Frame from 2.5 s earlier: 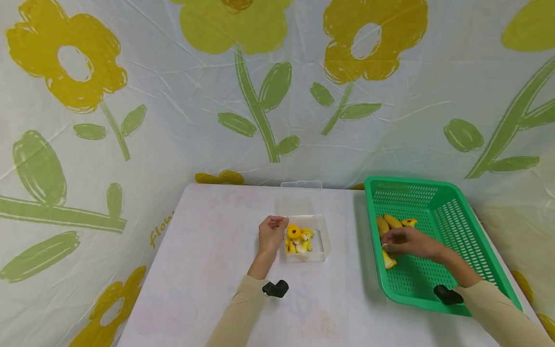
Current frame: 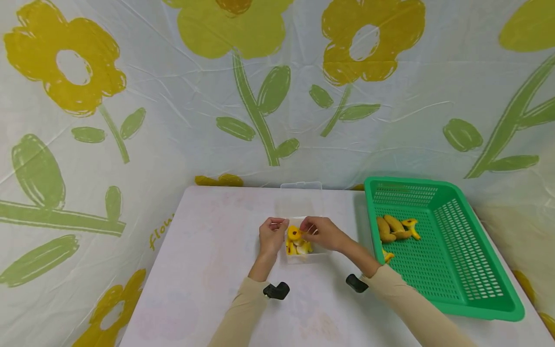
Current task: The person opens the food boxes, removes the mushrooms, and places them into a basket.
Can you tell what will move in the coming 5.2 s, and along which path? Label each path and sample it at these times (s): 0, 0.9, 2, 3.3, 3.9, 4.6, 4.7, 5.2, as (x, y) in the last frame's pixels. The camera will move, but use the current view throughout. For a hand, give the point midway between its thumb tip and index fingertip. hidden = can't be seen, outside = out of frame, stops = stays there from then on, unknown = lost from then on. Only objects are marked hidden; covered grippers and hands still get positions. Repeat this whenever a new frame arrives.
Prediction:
yellow toy mushroom: (294, 233) (294, 237) (338, 226) (404, 234) (394, 247) stops
right hand: (311, 234) (304, 234) (353, 224) (421, 233) (407, 247) (393, 222) (390, 220) (362, 215)

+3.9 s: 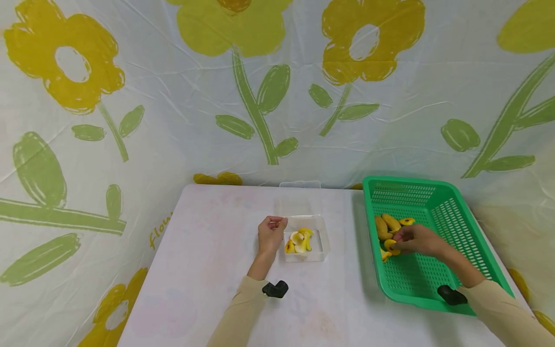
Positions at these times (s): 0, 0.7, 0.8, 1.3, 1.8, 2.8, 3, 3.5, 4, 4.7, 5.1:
yellow toy mushroom: (300, 240) (300, 240) (300, 240) (300, 240) (300, 240) (300, 240) (299, 239) (303, 238) (324, 234) (368, 225) (391, 229)
right hand: (404, 246) (391, 221) (388, 219) (361, 214) (333, 217) (311, 238) (311, 240) (315, 237) (332, 224) (379, 215) (402, 221)

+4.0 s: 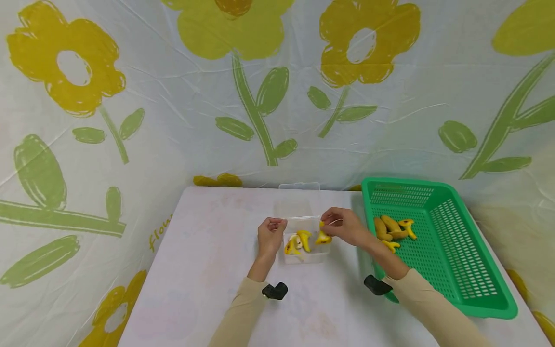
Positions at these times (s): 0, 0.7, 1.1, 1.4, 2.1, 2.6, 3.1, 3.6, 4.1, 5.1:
yellow toy mushroom: (323, 234) (366, 226) (389, 230) (401, 240) (401, 257) stops
right hand: (331, 225) (378, 215) (400, 221) (410, 231) (407, 248) (404, 237) (382, 221) (349, 219) (323, 226) (311, 234)

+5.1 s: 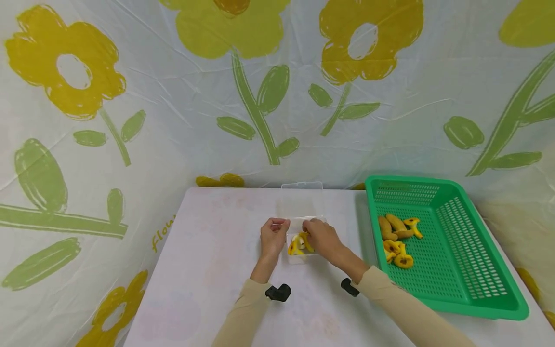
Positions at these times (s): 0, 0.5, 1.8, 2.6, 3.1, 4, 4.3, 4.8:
yellow toy mushroom: (307, 240) (308, 235) (376, 219) (416, 234) (427, 241) (416, 246) stops
right hand: (314, 234) (321, 230) (393, 216) (432, 231) (444, 238) (420, 226) (406, 220) (384, 216)

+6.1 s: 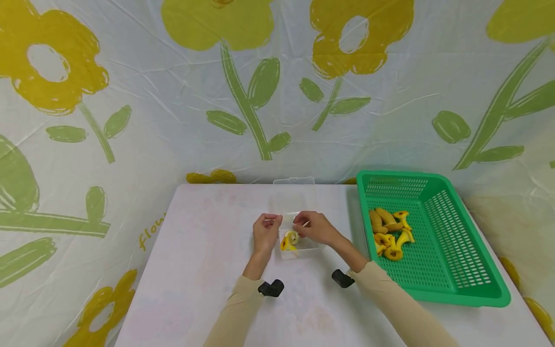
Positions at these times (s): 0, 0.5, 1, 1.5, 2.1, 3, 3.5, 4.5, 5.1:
yellow toy mushroom: (293, 237) (292, 237) (294, 233) (319, 220) (364, 206) (377, 198) (371, 199) stops
right hand: (304, 226) (304, 237) (309, 233) (331, 221) (378, 207) (387, 201) (381, 201) (378, 197) (354, 202)

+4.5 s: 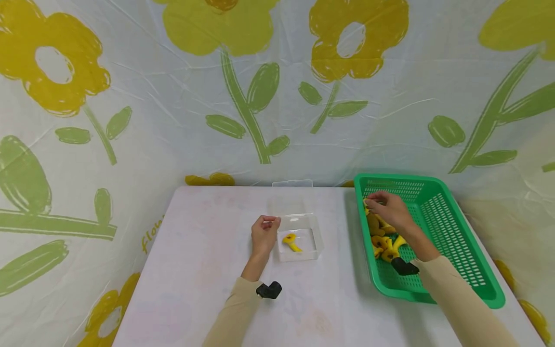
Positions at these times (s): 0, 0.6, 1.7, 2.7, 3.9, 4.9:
yellow toy mushroom: (291, 242) (291, 242) (291, 242) (296, 240) (360, 204) (388, 203)
right hand: (375, 201) (351, 206) (300, 233) (303, 235) (374, 201) (400, 201)

